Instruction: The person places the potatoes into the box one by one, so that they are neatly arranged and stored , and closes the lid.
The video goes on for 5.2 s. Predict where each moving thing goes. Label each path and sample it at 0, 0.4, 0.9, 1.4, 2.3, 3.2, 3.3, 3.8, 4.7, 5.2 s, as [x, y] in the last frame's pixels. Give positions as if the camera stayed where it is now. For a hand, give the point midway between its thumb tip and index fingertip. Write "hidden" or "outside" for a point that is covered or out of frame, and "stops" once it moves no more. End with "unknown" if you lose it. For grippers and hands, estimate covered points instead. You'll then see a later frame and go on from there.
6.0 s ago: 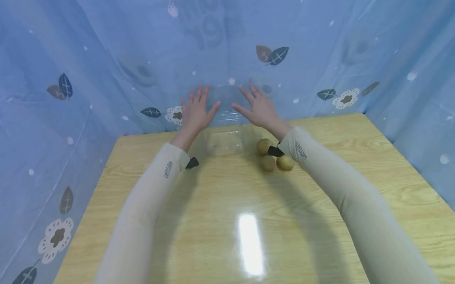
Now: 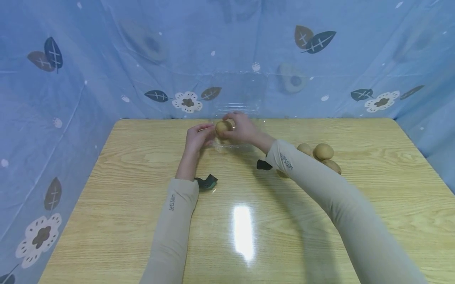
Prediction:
small yellow-brown potato: [304, 150] [304, 150] [304, 150] [304, 150] [303, 150] [293, 127] [289, 125] [259, 123] [239, 129] [238, 128]
right hand: [223, 126] [247, 123] [282, 133] [302, 146] [302, 149] [292, 128] [287, 126] [258, 125] [236, 130] [236, 130]

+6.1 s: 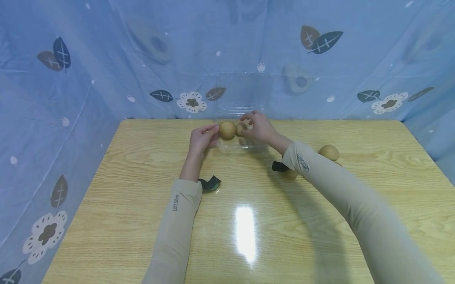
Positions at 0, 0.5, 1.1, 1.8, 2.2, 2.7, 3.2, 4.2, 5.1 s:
round yellow-brown potato: [328, 154] [328, 154] [328, 154] [328, 154] [329, 153] [329, 154] [331, 147] [278, 126] [254, 126]
right hand: [243, 126] [256, 130] [292, 128] [332, 141] [329, 151] [327, 152] [328, 148] [275, 126] [251, 127]

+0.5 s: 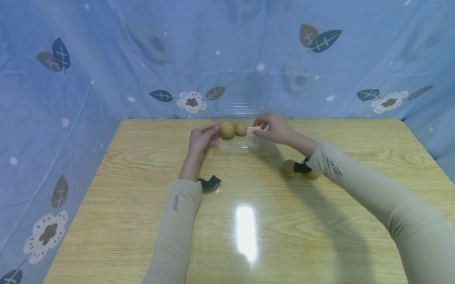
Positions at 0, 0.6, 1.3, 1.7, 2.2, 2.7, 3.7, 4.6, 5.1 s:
round yellow-brown potato: [329, 153] [329, 153] [329, 153] [329, 152] [329, 153] [330, 147] [277, 126] [254, 126] [253, 127]
right hand: [255, 129] [291, 128] [332, 140] [329, 151] [327, 151] [328, 147] [274, 125] [251, 127] [249, 126]

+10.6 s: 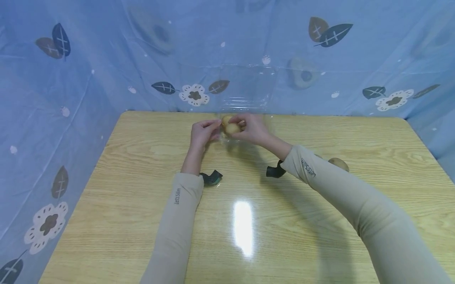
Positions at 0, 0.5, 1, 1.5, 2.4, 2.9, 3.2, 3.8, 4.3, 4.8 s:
right hand: [231, 129] [228, 130] [230, 132] [234, 131] [289, 135] [309, 149] [309, 156] [313, 164] stops

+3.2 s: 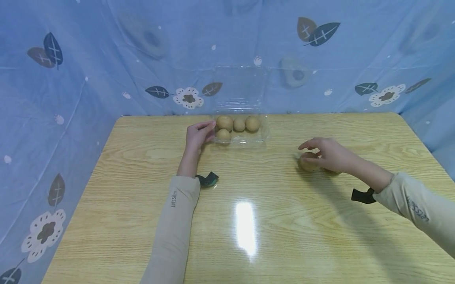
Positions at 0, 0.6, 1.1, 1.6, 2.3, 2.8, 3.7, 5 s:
large yellow-brown potato: [309, 162] [310, 162] [310, 163] [309, 163] [301, 150] [271, 136] [241, 128] [237, 132]
right hand: [303, 155] [307, 162] [307, 163] [306, 164] [298, 151] [268, 137] [238, 128] [237, 131]

